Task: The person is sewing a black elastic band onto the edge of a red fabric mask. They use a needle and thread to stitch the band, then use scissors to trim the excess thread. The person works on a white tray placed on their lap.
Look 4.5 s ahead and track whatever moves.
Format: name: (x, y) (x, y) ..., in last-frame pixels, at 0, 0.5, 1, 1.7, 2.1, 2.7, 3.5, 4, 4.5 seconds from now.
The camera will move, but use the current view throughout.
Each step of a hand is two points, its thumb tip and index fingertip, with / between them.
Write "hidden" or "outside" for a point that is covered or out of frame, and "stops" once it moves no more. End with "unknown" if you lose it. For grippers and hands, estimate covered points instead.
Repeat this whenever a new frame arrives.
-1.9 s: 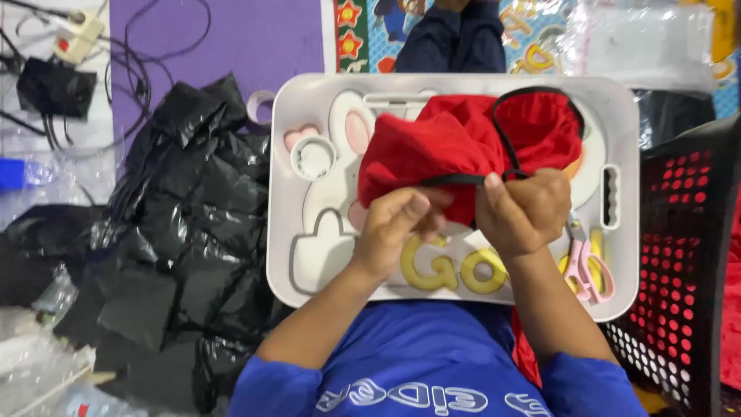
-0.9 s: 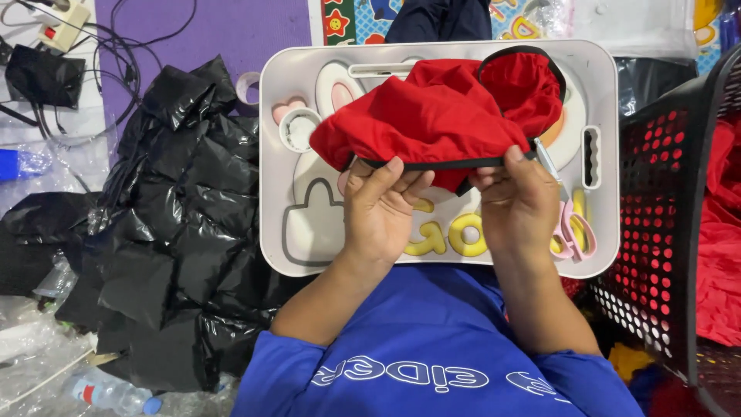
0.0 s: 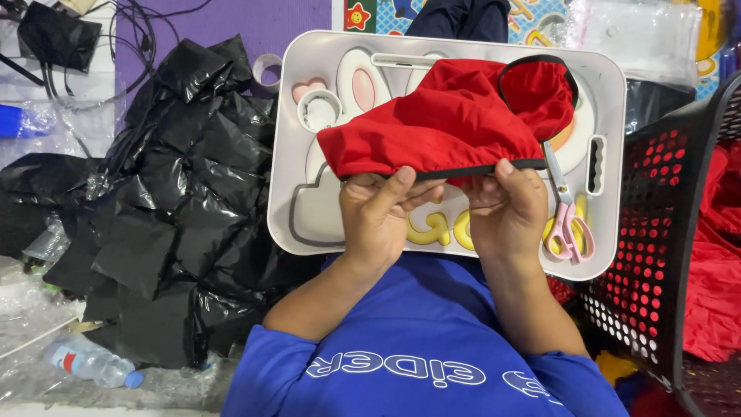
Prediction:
red fabric garment with black trim: (452, 120) (435, 125) (438, 124) (478, 115) (478, 120) (455, 116) (400, 106) (434, 115) (448, 122)
left hand: (409, 168)/(398, 174) (381, 169)/(389, 175) (392, 164)/(410, 180) (428, 160)/(438, 138) (399, 160)/(397, 167) (352, 103)/(358, 134) (330, 110)/(344, 114) (402, 143)/(414, 168) (403, 152)/(402, 171)
right hand: (506, 165)/(500, 177) (482, 173)/(465, 208) (447, 176)/(448, 176) (484, 146)/(484, 142) (506, 144)/(506, 148) (437, 155)/(442, 147) (503, 123)/(521, 119) (470, 147)/(467, 150) (529, 151)/(516, 164)

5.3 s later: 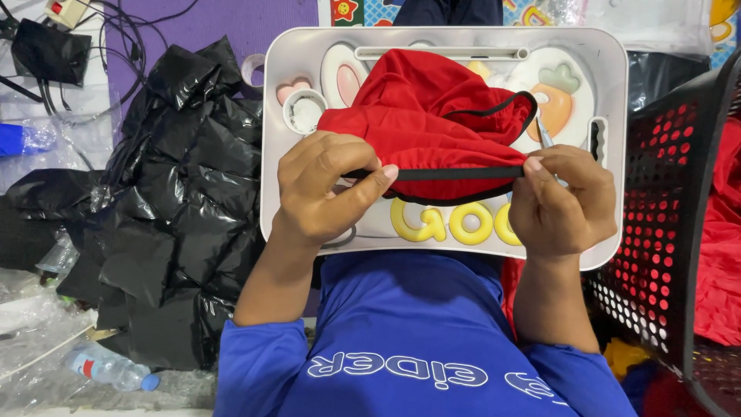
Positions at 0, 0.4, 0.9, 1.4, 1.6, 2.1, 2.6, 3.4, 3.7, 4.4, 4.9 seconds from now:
red fabric garment with black trim: (428, 122) (431, 118) (441, 127) (448, 121) (444, 112) (440, 128) (397, 116) (408, 117) (412, 123) (409, 109) (419, 121)
left hand: (395, 165)/(389, 174) (403, 163)/(404, 160) (381, 163)/(386, 173) (401, 155)/(423, 147) (431, 156)/(449, 142) (382, 141)/(380, 162) (293, 131)/(301, 146) (345, 156)/(358, 152) (360, 166)/(371, 159) (413, 150)/(429, 158) (377, 151)/(385, 174)
right hand: (532, 157)/(534, 173) (509, 167)/(505, 164) (537, 158)/(532, 155) (495, 150)/(504, 117) (458, 155)/(465, 151) (522, 132)/(516, 145) (534, 143)/(539, 155) (519, 149)/(516, 149) (528, 152)/(529, 152) (469, 157)/(470, 162) (532, 155)/(521, 156)

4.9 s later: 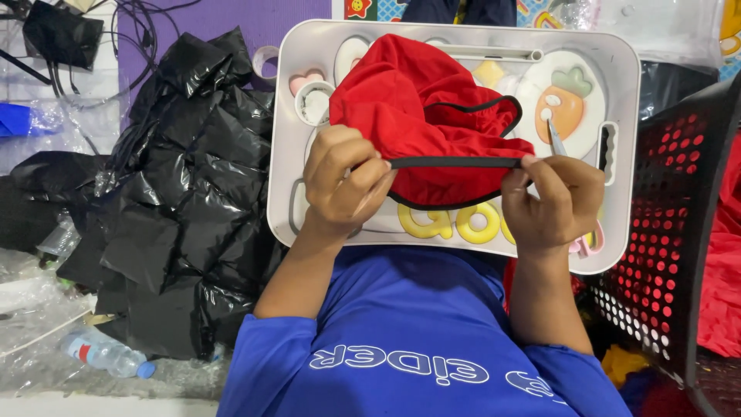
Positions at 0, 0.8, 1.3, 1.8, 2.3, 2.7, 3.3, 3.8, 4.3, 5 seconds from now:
red fabric garment with black trim: (426, 116) (434, 130) (432, 157) (428, 154) (424, 127) (414, 124) (434, 124) (434, 115) (433, 121) (439, 122)
left hand: (383, 145)/(391, 168) (361, 139)/(372, 139) (358, 152)/(374, 143) (384, 158)/(391, 149) (352, 138)/(349, 142) (395, 130)/(376, 147) (432, 161)/(427, 130) (465, 178)/(455, 134) (445, 158)/(454, 158) (447, 151)/(450, 148)
right hand: (539, 154)/(528, 155) (553, 143)/(556, 138) (540, 149)/(540, 143) (519, 146)/(525, 141) (551, 131)/(563, 135) (503, 130)/(520, 131) (498, 148)/(499, 150) (494, 160)/(485, 151) (479, 154)/(483, 161) (462, 164)/(467, 167)

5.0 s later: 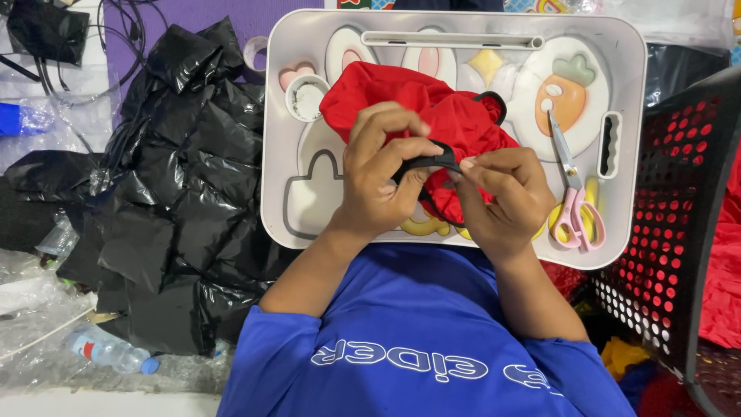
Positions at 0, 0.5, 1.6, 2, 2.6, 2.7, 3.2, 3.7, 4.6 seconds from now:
left hand: (441, 152)/(444, 148) (438, 162)/(444, 155) (438, 158)/(447, 161) (442, 169)/(450, 167) (442, 175)/(443, 175) (443, 174)/(445, 174) (437, 166)/(435, 177) (446, 181)/(429, 154) (443, 179)/(440, 158)
right hand: (458, 162)/(464, 167) (464, 163)/(470, 153) (437, 189)/(439, 160) (437, 184)/(450, 174) (459, 176)/(456, 187) (460, 179)/(457, 187) (464, 169)/(458, 174) (482, 160)/(478, 169) (465, 163)/(473, 175)

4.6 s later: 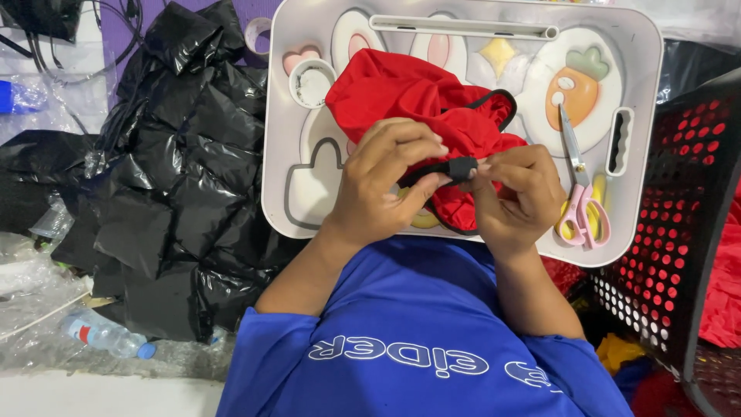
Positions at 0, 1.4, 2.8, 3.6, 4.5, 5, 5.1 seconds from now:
red fabric garment with black trim: (431, 116) (431, 115) (440, 117) (440, 109) (437, 134) (433, 141) (431, 141)
pink-handled scissors: (579, 185) (579, 185) (579, 185) (579, 185) (593, 179) (584, 207) (558, 210)
left hand: (451, 172)/(449, 150) (442, 161)/(435, 151) (471, 153)/(465, 143) (470, 154)/(472, 145) (442, 136)/(442, 123) (449, 127)/(455, 121) (450, 130)/(454, 123)
right hand: (474, 155)/(481, 168) (441, 174)/(460, 146) (472, 154)/(471, 148) (506, 143)/(496, 150) (590, 224)/(610, 207) (581, 275)/(571, 236) (563, 295)/(540, 250)

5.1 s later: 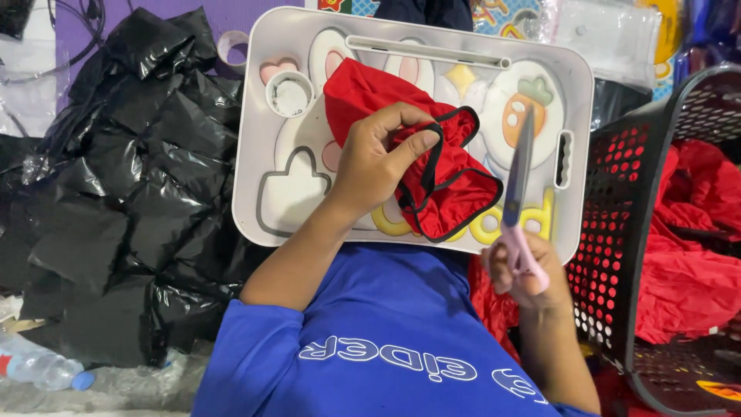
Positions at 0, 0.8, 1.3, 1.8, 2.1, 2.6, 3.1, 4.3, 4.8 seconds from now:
red fabric garment with black trim: (419, 141) (405, 138) (406, 139) (406, 139) (407, 140) (407, 139) (409, 146) (404, 155) (403, 155)
pink-handled scissors: (515, 211) (482, 201) (484, 202) stops
left hand: (436, 131)/(440, 126) (436, 144)/(440, 133) (438, 146)/(442, 139) (435, 142)/(442, 137) (435, 143)/(440, 136) (436, 143)/(439, 139) (433, 139)/(438, 121) (432, 144)/(431, 133) (429, 149)/(429, 138)
right hand: (523, 286)/(499, 250) (469, 255)/(486, 224) (473, 250)/(492, 226) (472, 259)/(489, 232) (466, 259)/(484, 233) (469, 253)/(487, 230) (467, 260)/(485, 231) (471, 261)/(486, 234) (481, 253)/(493, 235)

